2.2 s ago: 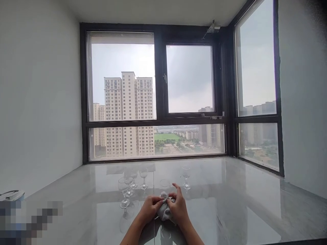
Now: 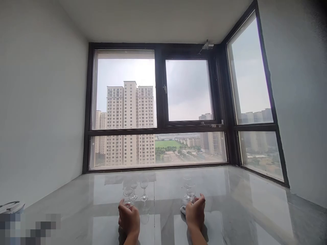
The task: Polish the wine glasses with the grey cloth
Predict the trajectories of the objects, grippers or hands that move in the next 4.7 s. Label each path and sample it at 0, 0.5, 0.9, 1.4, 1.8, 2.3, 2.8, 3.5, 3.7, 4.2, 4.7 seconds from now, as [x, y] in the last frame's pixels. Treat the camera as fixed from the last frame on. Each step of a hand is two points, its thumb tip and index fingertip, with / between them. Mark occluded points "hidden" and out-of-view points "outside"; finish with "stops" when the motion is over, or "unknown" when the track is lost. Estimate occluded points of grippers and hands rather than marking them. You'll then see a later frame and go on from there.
grey cloth: [184, 211] [169, 213] [162, 222] [168, 214] [172, 211] [168, 216] [167, 216] [168, 223] [169, 223] [171, 223] [187, 219]
clear wine glass: [128, 196] [144, 193] [153, 197] [161, 211] [157, 198] [152, 199] [153, 202] [164, 204] [166, 204] [175, 201] [190, 198]
left hand: [129, 206]/[123, 198] [144, 199]/[142, 191] [148, 205]/[150, 198] [158, 213]/[165, 208] [157, 205]/[158, 208] [158, 202]/[156, 213] [162, 204]/[160, 214] [169, 215]/[167, 222] [168, 212]/[168, 223] [164, 215]/[167, 208] [161, 214]/[163, 207]
right hand: [193, 200]/[200, 192] [172, 214]/[176, 198] [170, 231]/[167, 202] [174, 215]/[173, 201] [179, 211]/[182, 198] [170, 219]/[170, 202] [170, 219]/[172, 197] [169, 215]/[171, 199] [169, 215]/[172, 198] [175, 209]/[181, 197] [192, 204]/[199, 194]

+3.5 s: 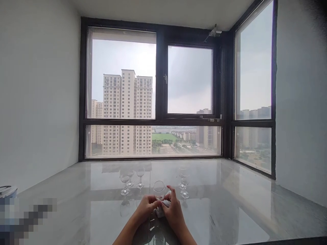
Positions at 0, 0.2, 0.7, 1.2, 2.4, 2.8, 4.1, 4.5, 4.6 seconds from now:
grey cloth: [162, 208] [163, 208] [165, 208] [181, 205] [191, 213] [190, 210] [197, 218] [194, 217] [193, 217]
clear wine glass: [159, 191] [161, 191] [170, 189] [184, 187] [194, 198] [194, 198] [188, 196] stops
left hand: [164, 201]/[162, 207] [163, 199]/[162, 208] [159, 201]/[162, 195] [157, 200]/[158, 194] [158, 202]/[159, 199] [158, 202]/[160, 199] [192, 194]/[189, 193] [190, 196]/[188, 191] [190, 198]/[189, 193]
right hand: [163, 202]/[166, 187] [163, 201]/[168, 186] [170, 196]/[176, 186] [186, 192]/[193, 183] [194, 193]/[200, 185] [193, 192]/[199, 185] [205, 210]/[208, 193] unknown

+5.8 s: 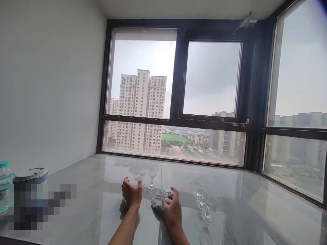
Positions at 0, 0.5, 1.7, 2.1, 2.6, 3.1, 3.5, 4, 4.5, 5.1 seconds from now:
grey cloth: [160, 200] [156, 204] [162, 201] [170, 198] [166, 204] [158, 206] [157, 213] [162, 215] stops
clear wine glass: [136, 179] [138, 181] [156, 181] [163, 188] [162, 187] [148, 182] [158, 187] [169, 188] [178, 186] [183, 183]
left hand: [138, 179]/[129, 177] [138, 184]/[140, 185] [156, 186]/[156, 191] [164, 198]/[160, 200] [162, 192]/[160, 193] [157, 187]/[154, 186] [159, 190]/[157, 189] [165, 197]/[166, 195] [155, 191]/[156, 189] [157, 195]/[154, 187]
right hand: [165, 196]/[171, 187] [164, 213]/[162, 192] [168, 200]/[173, 187] [172, 195]/[179, 185] [166, 203]/[170, 189] [161, 201]/[165, 186] [163, 197]/[169, 186] [166, 192]/[177, 184] [176, 188]/[188, 183] [181, 182]/[189, 179]

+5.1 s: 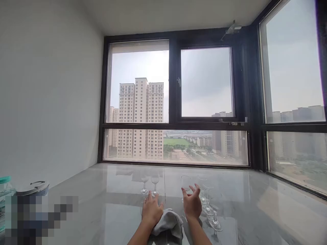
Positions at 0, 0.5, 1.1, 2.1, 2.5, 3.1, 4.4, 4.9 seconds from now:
grey cloth: [169, 223] [169, 223] [161, 218] [175, 198] [179, 196] [168, 206] [170, 221] [170, 221]
clear wine glass: [155, 182] [155, 182] [154, 183] [167, 198] [164, 195] hidden [185, 190] [189, 194]
left hand: [161, 202]/[157, 194] [161, 203]/[157, 192] [161, 202]/[159, 193] [158, 206]/[166, 206] [157, 200]/[159, 200] unknown
right hand: [184, 186]/[193, 183] [185, 191]/[189, 185] [168, 219]/[165, 205] [179, 199]/[180, 189] [181, 200]/[182, 190] [169, 208]/[171, 191] [182, 196]/[191, 186] [188, 197]/[195, 189]

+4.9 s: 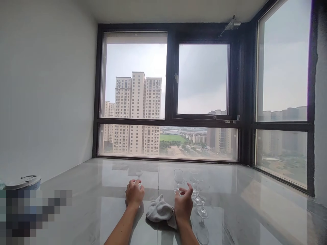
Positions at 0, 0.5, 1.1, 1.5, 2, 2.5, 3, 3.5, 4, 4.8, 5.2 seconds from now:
grey cloth: [161, 212] [161, 212] [157, 211] [162, 202] [184, 202] [176, 205] [235, 223] [231, 219] stops
clear wine glass: [138, 176] [138, 176] [143, 179] [157, 197] [165, 203] [166, 194] [166, 205] [178, 200] [182, 200] [181, 198] [180, 198]
left hand: [141, 186]/[142, 183] [143, 190]/[143, 184] [143, 187]/[143, 187] [156, 196]/[159, 199] [163, 204]/[163, 206] [167, 209]/[168, 205] [170, 217]/[169, 209] [180, 216]/[177, 210] [187, 212]/[182, 210] [183, 211]/[181, 211] [183, 210]/[180, 210]
right hand: [180, 190]/[187, 182] [179, 192]/[188, 184] [165, 216]/[161, 198] [168, 205]/[167, 191] [186, 202]/[189, 195] [180, 205]/[186, 194] [242, 222]/[242, 213] [240, 225]/[236, 212] [239, 224]/[234, 213] [238, 223]/[237, 213] [239, 223]/[238, 212]

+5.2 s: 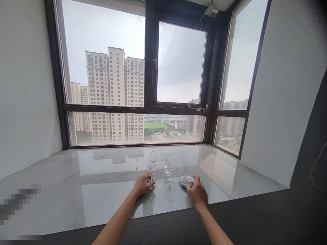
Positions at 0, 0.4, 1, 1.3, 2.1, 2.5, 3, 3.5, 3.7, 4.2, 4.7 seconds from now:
clear wine glass: [152, 166] [152, 166] [152, 166] [152, 166] [152, 166] [152, 168] [135, 167] [109, 162] stops
clear wine glass: [151, 174] [151, 173] [151, 174] [151, 174] [152, 176] [151, 175] [134, 174] [106, 167] [105, 168] stops
left hand: [155, 182]/[152, 183] [154, 182]/[152, 182] [153, 181]/[153, 177] [153, 182]/[155, 178] [158, 187]/[157, 177] [156, 183]/[157, 176] [139, 180]/[140, 173] [113, 173]/[112, 169] [111, 174]/[110, 168] [109, 175]/[108, 175] [108, 173]/[106, 174]

